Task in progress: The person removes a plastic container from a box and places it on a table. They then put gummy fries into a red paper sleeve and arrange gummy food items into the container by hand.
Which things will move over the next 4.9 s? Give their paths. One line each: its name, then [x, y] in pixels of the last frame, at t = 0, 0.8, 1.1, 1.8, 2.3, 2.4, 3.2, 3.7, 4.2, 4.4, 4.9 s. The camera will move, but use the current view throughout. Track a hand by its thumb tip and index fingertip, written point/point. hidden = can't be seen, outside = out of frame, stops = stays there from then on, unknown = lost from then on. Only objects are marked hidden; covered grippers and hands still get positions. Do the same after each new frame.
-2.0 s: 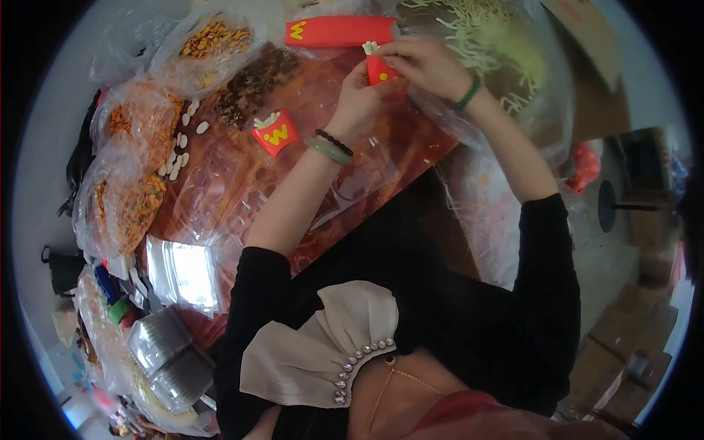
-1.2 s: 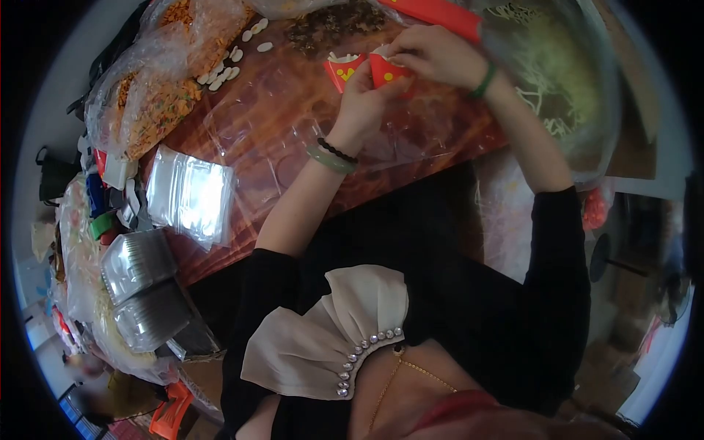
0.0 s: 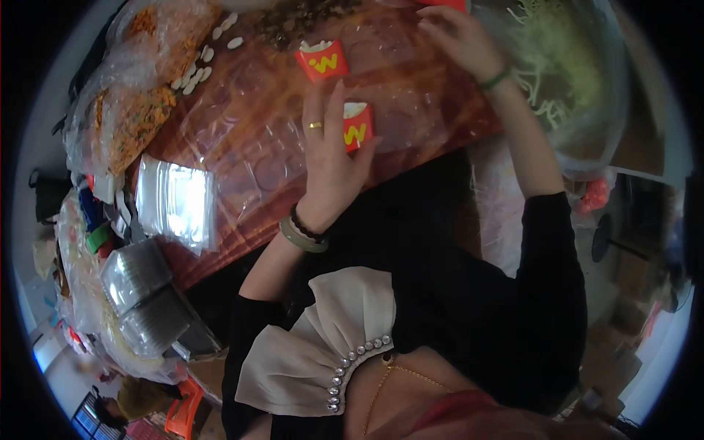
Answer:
red paper fry sleeve: hidden [469, 4] [492, 4] [483, 11] [505, 22] [510, 25] [535, 89] [526, 64] [524, 64] [520, 63] [509, 50]
clear plastic bag of gummy fries: [552, 66] [552, 66] [552, 66] [552, 77] [550, 76] [545, 73] [562, 97] [561, 53] [583, 70] stops
left hand: [371, 134]/[344, 81] [457, 20]/outside [500, 4]/outside [490, 10]/[488, 6] [514, 22]/[512, 16] [518, 25]/[516, 18] [541, 81]/[539, 69] [533, 58]/[532, 47] [533, 61]/[528, 53] [529, 60]/[523, 54] [518, 48]/[511, 43]
right hand: [426, 30]/[423, 19] [485, 18]/[486, 18] [516, 16]/[516, 13] [590, 56]/[598, 59] [563, 41]/[570, 43] [556, 37]/[563, 39] [570, 143]/[569, 139] [586, 109]/[589, 105] [571, 81]/[577, 78] [540, 45]/[549, 38] [533, 53]/[542, 45]

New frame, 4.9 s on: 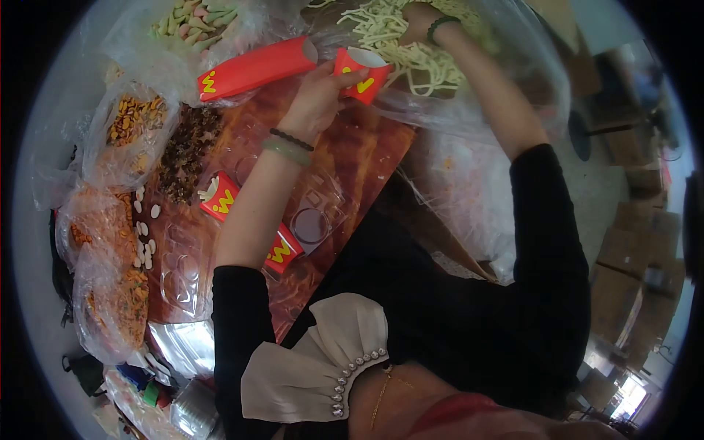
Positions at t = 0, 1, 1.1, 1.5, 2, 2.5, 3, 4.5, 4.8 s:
red paper fry sleeve: [361, 75] [346, 78] [349, 78] [355, 69] [377, 52] [376, 47] [368, 39] [366, 51] [340, 54]
bunch of gummy fries: hidden hidden hidden [371, 26] [372, 18] [366, 19] [360, 15] [362, 23] [335, 32]
left hand: [366, 69]/[361, 63] [347, 69]/[345, 62] [350, 69]/[347, 62] [357, 60]/[353, 55] [384, 54]/[377, 46] [384, 46]/[374, 35] [381, 43]/[369, 28] [376, 52]/[367, 34] [359, 61]/[348, 41]
right hand: [397, 43]/[401, 26] [367, 57]/[369, 45] [364, 56]/[366, 45] [380, 48]/[380, 39] [391, 44]/[389, 37] [396, 29]/[392, 24] [378, 20]/[372, 15] [380, 32]/[372, 21] [361, 52]/[349, 42]

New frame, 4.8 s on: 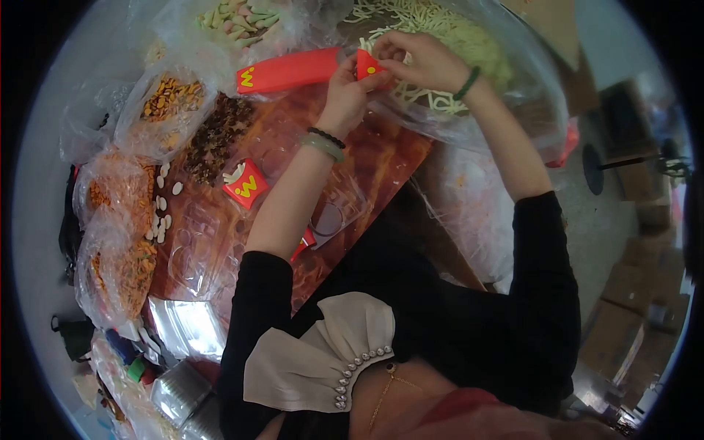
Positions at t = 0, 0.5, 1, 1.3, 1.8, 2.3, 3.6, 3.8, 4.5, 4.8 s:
red paper fry sleeve: [370, 65] [288, 118] [181, 251] [192, 271] [185, 263] stops
red paper fry sleeve: hidden hidden hidden hidden hidden hidden [363, 63] [367, 66] [392, 84] [399, 79]
bunch of gummy fries: [367, 45] [273, 105] [165, 244] [169, 250] [174, 258] stops
left hand: [386, 72]/[378, 55] [304, 124]/[292, 105] [203, 265]/[152, 268] [204, 276]/[160, 276] [193, 273]/[153, 272] [289, 104]/[265, 69] [365, 64]/[360, 53] [367, 68]/[363, 55] [394, 87]/[390, 79] [400, 80]/[400, 75]
right hand: [388, 65]/[378, 54] [291, 120]/[283, 107] [171, 253]/[172, 241] [177, 273]/[178, 264] [165, 235]/[157, 223] [346, 71]/[347, 66] [454, 38]/[454, 17] [440, 58]/[439, 30] [417, 55]/[414, 39] [435, 43]/[430, 29]

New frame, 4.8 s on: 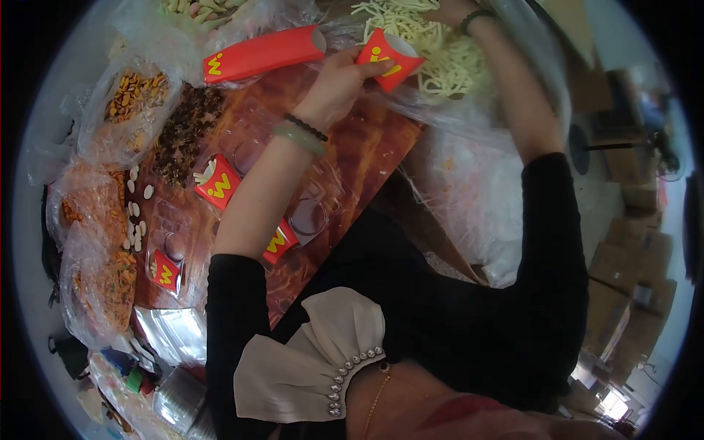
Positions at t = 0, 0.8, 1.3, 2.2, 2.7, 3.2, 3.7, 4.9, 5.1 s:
red paper fry sleeve: [388, 59] [393, 34] [388, 36] [384, 39] [380, 38] [379, 38] [377, 43] [364, 67] [328, 80]
bunch of gummy fries: [398, 18] [385, 7] [383, 12] [390, 17] [391, 14] [384, 14] [379, 16] [364, 42] [329, 59]
left hand: [390, 61]/[389, 54] [400, 37]/[387, 25] [395, 39]/[384, 25] [391, 43]/[385, 28] [382, 42]/[379, 23] [382, 44]/[376, 24] [385, 49]/[377, 29] [372, 78]/[357, 52] [339, 97]/[320, 67]
right hand: [427, 20]/[422, 4] [409, 25]/[402, 12] [397, 21]/[392, 15] [398, 12]/[397, 12] outside [399, 18]/[400, 7] [390, 27]/[385, 18] [388, 53]/[381, 41] [347, 63]/[338, 50]

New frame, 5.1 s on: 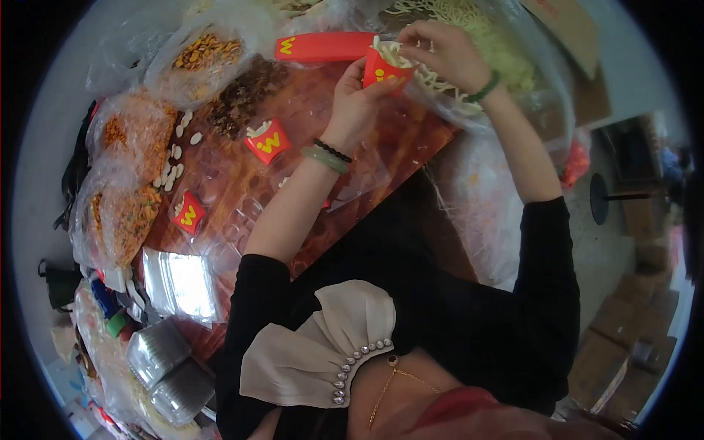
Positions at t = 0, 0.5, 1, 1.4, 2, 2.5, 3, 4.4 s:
red paper fry sleeve: [386, 69] [259, 148] [222, 241] [214, 258] [225, 265] stops
bunch of gummy fries: [391, 52] [238, 135] [201, 237] [195, 257] [215, 255] stops
gummy fried egg: hidden hidden hidden hidden hidden hidden [197, 142] [192, 179]
left hand: [395, 78]/[382, 57] [265, 158]/[244, 143] [224, 255]/[206, 243] [218, 273]/[202, 262] [247, 273]/[197, 286] [174, 174]/[168, 170] [179, 169]/[177, 163] [152, 209]/[154, 198]
right hand: [404, 55]/[399, 45] [252, 139]/[242, 130] [210, 235]/[197, 240] [214, 268]/[204, 259] [207, 243]/[199, 235] [188, 147]/[188, 139] [194, 136]/[191, 133] [178, 187]/[175, 182]

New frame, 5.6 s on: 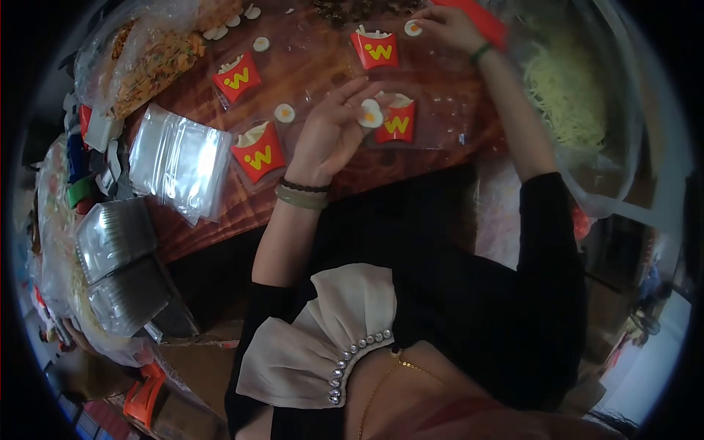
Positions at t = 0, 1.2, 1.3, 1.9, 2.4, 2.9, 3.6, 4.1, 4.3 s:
gummy fried egg: [371, 117] [428, 100] [420, 96] [420, 96] [420, 96] [420, 96] hidden hidden hidden
gummy fried egg: [370, 107] [401, 125] [395, 126] [238, 80] [229, 53] [398, 25] [481, 101] [252, 32] [259, 44]
left hand: [356, 99]/[362, 79] [393, 110]/[386, 96] [383, 109]/[378, 96] [236, 83]/[227, 70] [231, 60]/[222, 48] [388, 30]/[394, 14] [466, 97]/[465, 69] [244, 84]/[217, 65] [242, 91]/[218, 72]
right hand: [397, 26]/[389, 14] [430, 91]/[426, 84] [425, 87]/[423, 78] unknown

